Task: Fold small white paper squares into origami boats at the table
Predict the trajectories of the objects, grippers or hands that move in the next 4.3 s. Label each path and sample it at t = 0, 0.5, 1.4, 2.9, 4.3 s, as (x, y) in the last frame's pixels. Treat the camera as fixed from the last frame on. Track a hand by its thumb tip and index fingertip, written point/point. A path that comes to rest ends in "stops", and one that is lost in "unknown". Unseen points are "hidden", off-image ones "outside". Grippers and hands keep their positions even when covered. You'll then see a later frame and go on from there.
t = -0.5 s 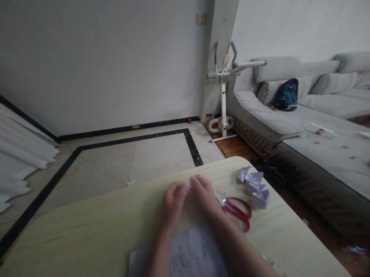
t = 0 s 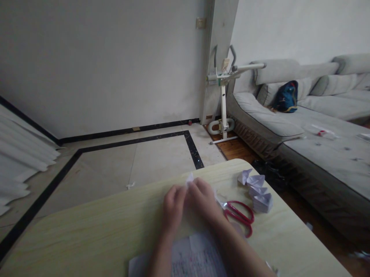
left hand: (186, 187)/(186, 195) (187, 188)/(188, 195) (186, 186)/(187, 182) (187, 188)/(187, 181) (185, 189)/(185, 184)
right hand: (190, 182)/(190, 192) (190, 184)/(191, 192) (189, 184)/(189, 189) (190, 187)/(187, 180) (189, 186)/(190, 184)

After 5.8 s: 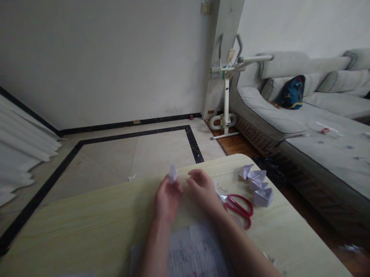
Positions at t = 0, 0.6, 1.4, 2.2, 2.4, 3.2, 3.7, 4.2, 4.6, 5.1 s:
small folded white paper piece: (173, 174) (188, 178) (197, 185) (196, 183) (196, 183) (183, 179) (178, 174) (181, 172) (182, 172) (188, 175)
left hand: (171, 176)/(174, 177) (184, 180)/(183, 177) (195, 184)/(196, 183) (193, 183)/(192, 181) (193, 183)/(192, 181) (182, 179)/(183, 178) (177, 177)/(178, 172) (179, 177)/(180, 175) (179, 177)/(181, 175) (185, 179)/(186, 174)
right hand: (189, 180)/(189, 176) (197, 174)/(195, 170) (208, 186)/(204, 182) (263, 185)/(267, 190) (272, 174)/(274, 183) (208, 155)/(200, 165) (214, 154)/(206, 164) (270, 173)/(274, 180) (266, 185)/(267, 188) (266, 191)/(264, 192)

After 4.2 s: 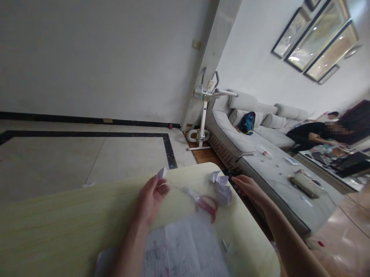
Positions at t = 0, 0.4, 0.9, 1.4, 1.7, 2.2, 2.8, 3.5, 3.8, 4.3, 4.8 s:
small folded white paper piece: (162, 173) (163, 173) (168, 176) (168, 176) (169, 182) (168, 180) (174, 183) stops
white origami paper boat: (223, 188) (223, 188) (225, 191) (227, 194) (228, 190) (232, 179) (191, 180) (188, 178) (189, 181) (184, 182) (183, 183)
left hand: (159, 177)/(160, 176) (160, 178)/(161, 176) (166, 179)/(166, 175) (166, 179)/(166, 176) (166, 179)/(167, 178) (166, 184)/(168, 175) (174, 185)/(176, 178) stops
right hand: (231, 178)/(233, 184) (228, 187)/(228, 191) (228, 192)/(226, 194) (229, 193)/(229, 193) (232, 191)/(232, 191) (235, 182)/(236, 182) (195, 180)/(195, 180) (190, 183)/(188, 183) (189, 188)/(189, 187) stops

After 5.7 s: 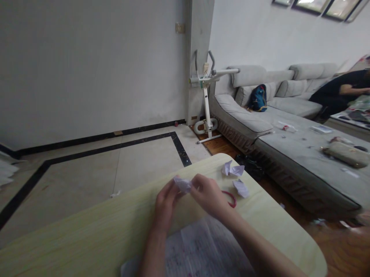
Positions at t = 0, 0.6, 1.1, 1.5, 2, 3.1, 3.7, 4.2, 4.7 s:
white origami paper boat: (185, 185) (184, 184) (183, 184) (182, 185) (183, 185) (183, 182) stops
right hand: (192, 187)/(193, 191) (192, 187)/(193, 189) (190, 188)/(192, 190) (189, 189)/(192, 191) (190, 188)/(193, 191) (189, 186)/(190, 190) (187, 185)/(187, 193) (183, 184)/(186, 192) (183, 183)/(180, 175)

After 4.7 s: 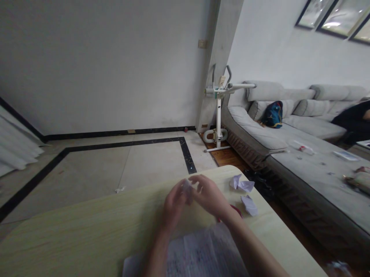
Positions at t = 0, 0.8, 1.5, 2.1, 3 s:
small folded white paper piece: (187, 189) (186, 191) (180, 185) (169, 166) (152, 161)
white origami paper boat: (188, 187) (187, 189) (181, 184) (172, 165) (154, 160)
left hand: (187, 190)/(186, 180) (185, 191)/(185, 184) (182, 190)/(181, 185) (169, 169)/(170, 164) (152, 164)/(154, 159)
right hand: (191, 189)/(188, 181) (200, 194)/(196, 173) outside (282, 272)/outside (221, 171)/(221, 170)

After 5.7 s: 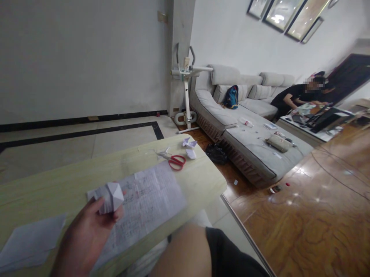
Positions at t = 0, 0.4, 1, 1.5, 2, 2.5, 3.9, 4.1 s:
small folded white paper piece: (108, 199) (116, 190) (140, 192) (145, 192) (146, 208) (149, 208) (154, 213) (152, 218)
white origami paper boat: (113, 196) (120, 188) (143, 189) (148, 189) (149, 205) (152, 205) (157, 211) (156, 216)
left hand: (108, 197)/(114, 190) (118, 188)/(121, 183) (152, 199)/(143, 180) (147, 204)/(138, 187) (147, 214)/(151, 204) (149, 215)/(152, 204) (151, 222)/(153, 203) (149, 230)/(150, 205)

